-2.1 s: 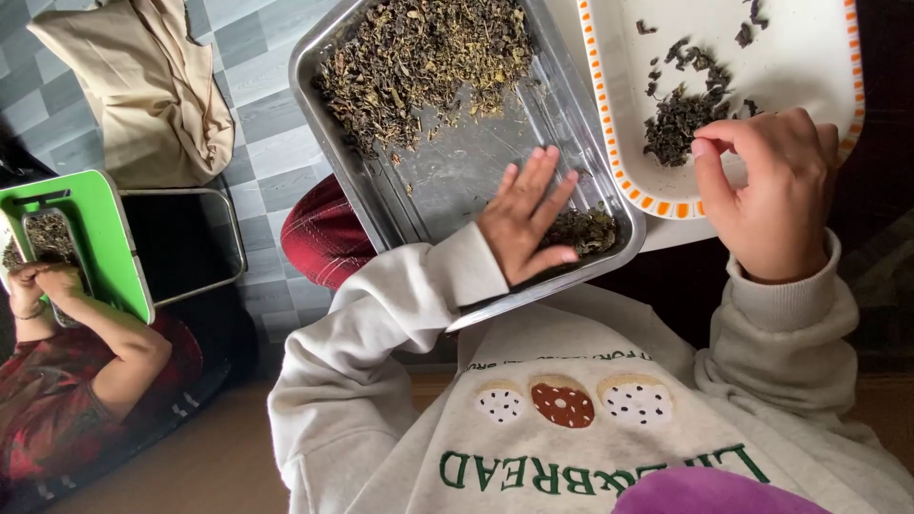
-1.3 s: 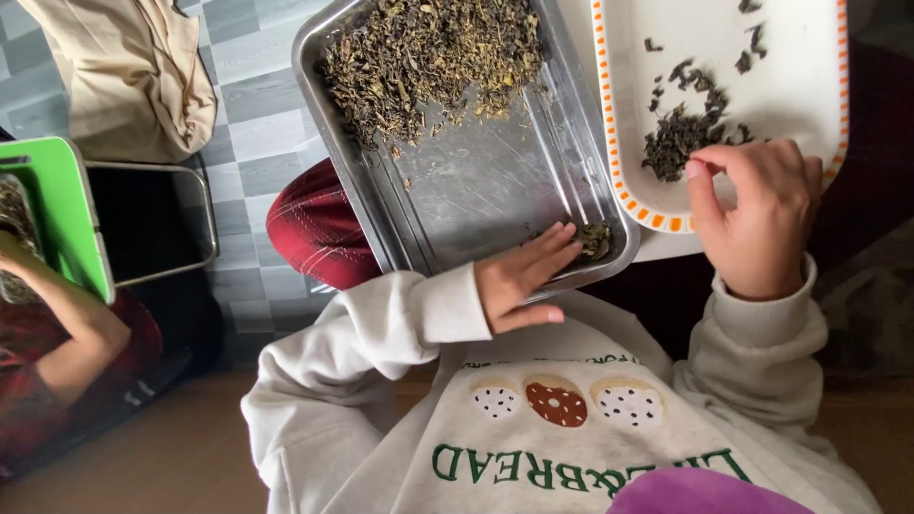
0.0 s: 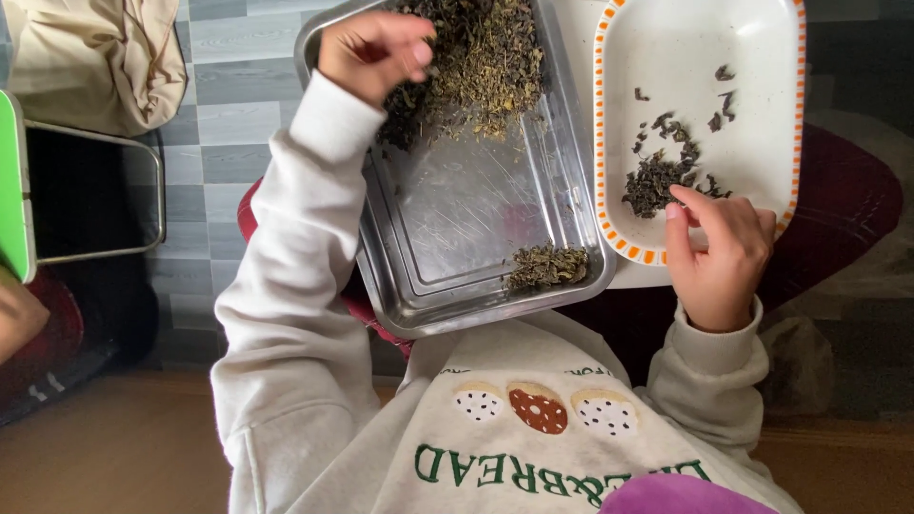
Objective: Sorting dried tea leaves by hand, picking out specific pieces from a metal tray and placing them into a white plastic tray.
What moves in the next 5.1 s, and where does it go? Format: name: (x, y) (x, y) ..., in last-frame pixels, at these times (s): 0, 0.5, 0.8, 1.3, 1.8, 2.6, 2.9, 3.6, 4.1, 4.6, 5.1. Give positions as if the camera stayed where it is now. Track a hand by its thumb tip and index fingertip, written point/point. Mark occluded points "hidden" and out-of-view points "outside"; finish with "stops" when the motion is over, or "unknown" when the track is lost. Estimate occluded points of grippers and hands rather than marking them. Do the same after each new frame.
pinch of mixed tea leaves: (424, 50) (500, 214) (505, 211) (504, 212) (501, 214) (491, 213) (491, 213) (491, 213) (495, 215) (493, 207) hidden
left hand: (430, 50)/(428, 32) (501, 199)/(512, 190) (496, 194)/(511, 178) (502, 196)/(504, 193) (499, 197)/(502, 195) (500, 194)/(503, 173) (451, 132)/(462, 116) (454, 122)/(459, 150) (482, 204)/(483, 194) (485, 194)/(484, 183) (458, 176)/(461, 171)
right hand: (679, 202)/(672, 191) (642, 201)/(638, 194) (556, 209)/(549, 195) (538, 209)/(541, 200) (663, 186)/(663, 182) (530, 224)/(532, 213) (517, 220)/(521, 226) (556, 216)/(554, 210) (510, 237)/(518, 234) (494, 244)/(506, 229) (577, 223)/(594, 204)

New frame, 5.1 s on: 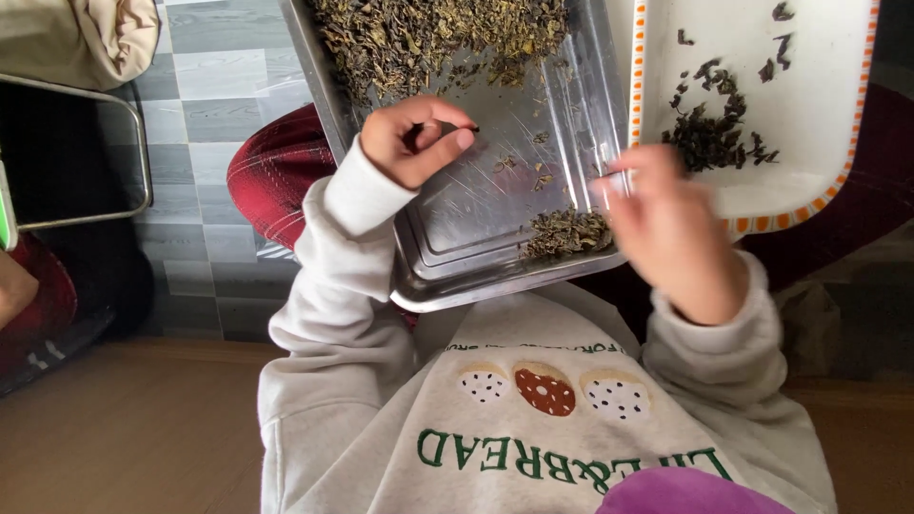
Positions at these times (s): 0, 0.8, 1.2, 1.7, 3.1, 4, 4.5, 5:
left hand: (467, 135)/(470, 130) (731, 114)/(748, 65) (520, 82)/(514, 9) (548, 167)/(534, 88) (657, 145)/(642, 154) (587, 333)/(620, 234) (494, 209)/(508, 188) (532, 220)/(521, 217)
right hand: (598, 189)/(617, 167) (836, 140)/(775, 120) (791, 212)/(813, 123) (585, 281)/(640, 167) (803, 253)/(791, 203) (652, 222)/(677, 180) (657, 210)/(671, 183) (661, 207)/(673, 184)

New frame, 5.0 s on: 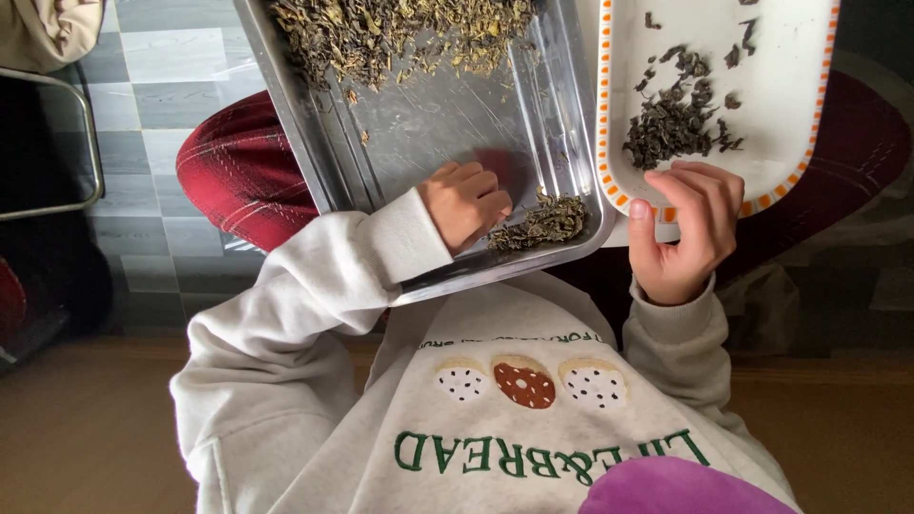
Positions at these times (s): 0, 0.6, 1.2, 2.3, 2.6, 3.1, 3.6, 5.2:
left hand: (508, 212)/(497, 209) (522, 236)/(520, 240) (558, 221)/(545, 205) (494, 171)/(495, 155) (488, 181)/(490, 167) (483, 177)/(483, 167) (494, 192)/(496, 181) unknown
right hand: (635, 199)/(646, 175) (647, 197)/(650, 182) (670, 205)/(668, 188) (692, 163)/(667, 146) (649, 150)/(653, 146) (675, 151)/(686, 144) (683, 154)/(678, 148) (696, 179)/(708, 157)

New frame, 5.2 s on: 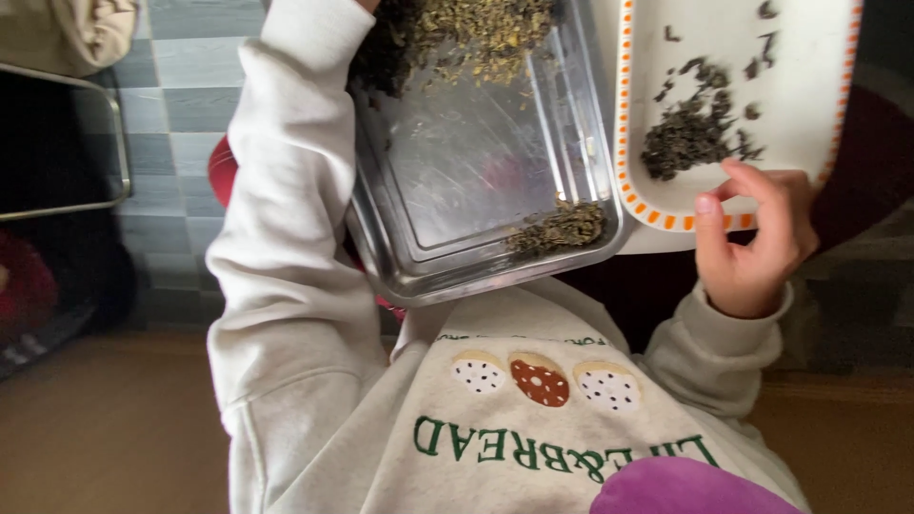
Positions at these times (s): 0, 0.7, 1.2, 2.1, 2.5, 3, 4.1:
pinch of dark tea leaves: hidden (505, 181) (502, 193) (500, 200) (492, 206) (477, 211) (519, 210)
right hand: (711, 189)/(725, 167) (583, 186)/(589, 175) (522, 188)/(536, 201) (569, 195)/(567, 204) (507, 217)/(501, 185) (558, 196)/(556, 177) (864, 164)/(802, 119)

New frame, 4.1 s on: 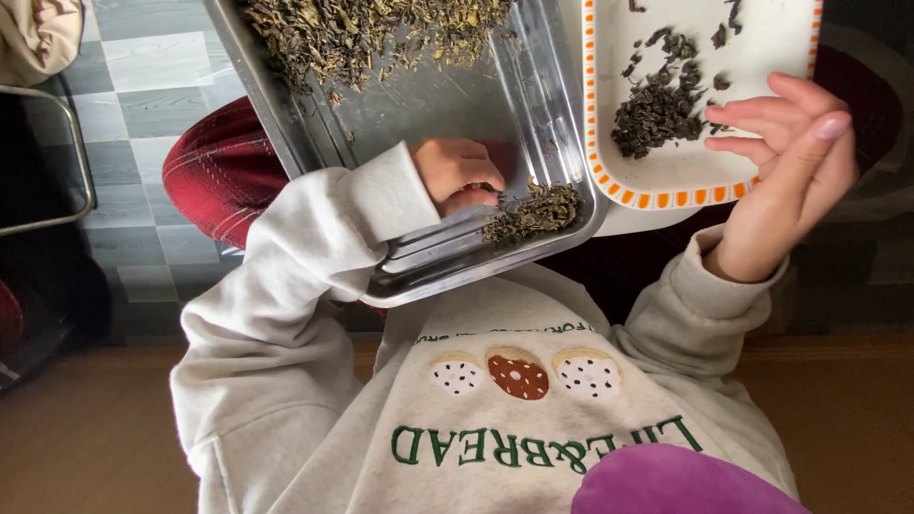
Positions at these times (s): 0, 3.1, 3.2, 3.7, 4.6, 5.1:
pinch of olive tea leaves: hidden outside outside outside (471, 144) (463, 143)
left hand: (499, 195)/(499, 187) outside outside outside (450, 132)/(484, 109) (446, 120)/(468, 111)
right hand: (840, 124)/(776, 81) (732, 131)/(711, 109) (730, 131)/(711, 110) (729, 133)/(709, 111) (514, 158)/(517, 139) (490, 156)/(503, 145)

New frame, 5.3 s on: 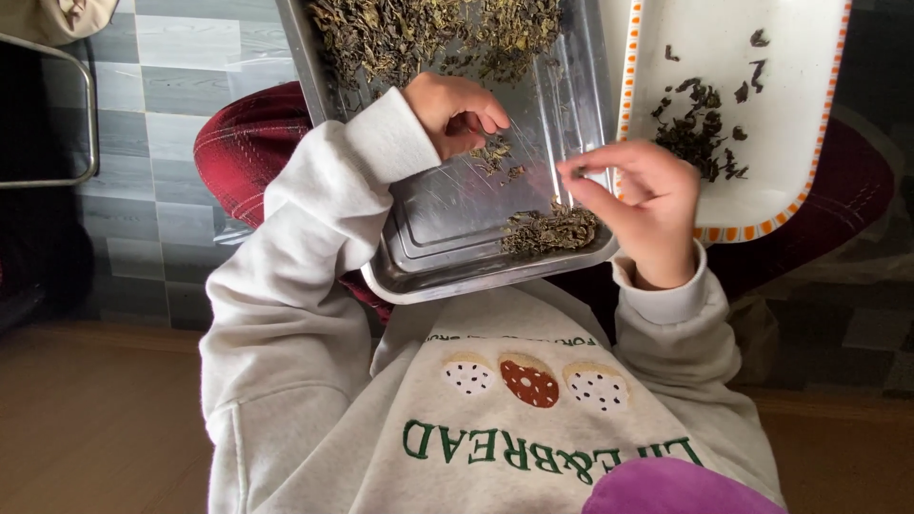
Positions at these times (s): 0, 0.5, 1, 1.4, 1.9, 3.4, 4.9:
left hand: (481, 138)/(504, 126) (493, 148)/(497, 142) (490, 140)/(493, 142) (484, 129)/(489, 132) (489, 118)/(508, 117) (503, 113)/(488, 120) (489, 135)/(493, 137)
right hand: (569, 180)/(579, 162) (544, 195)/(544, 187) (541, 192)/(545, 205) (536, 192)/(541, 193) (605, 177)/(594, 178) (554, 205)/(560, 202) (518, 169)/(527, 175)

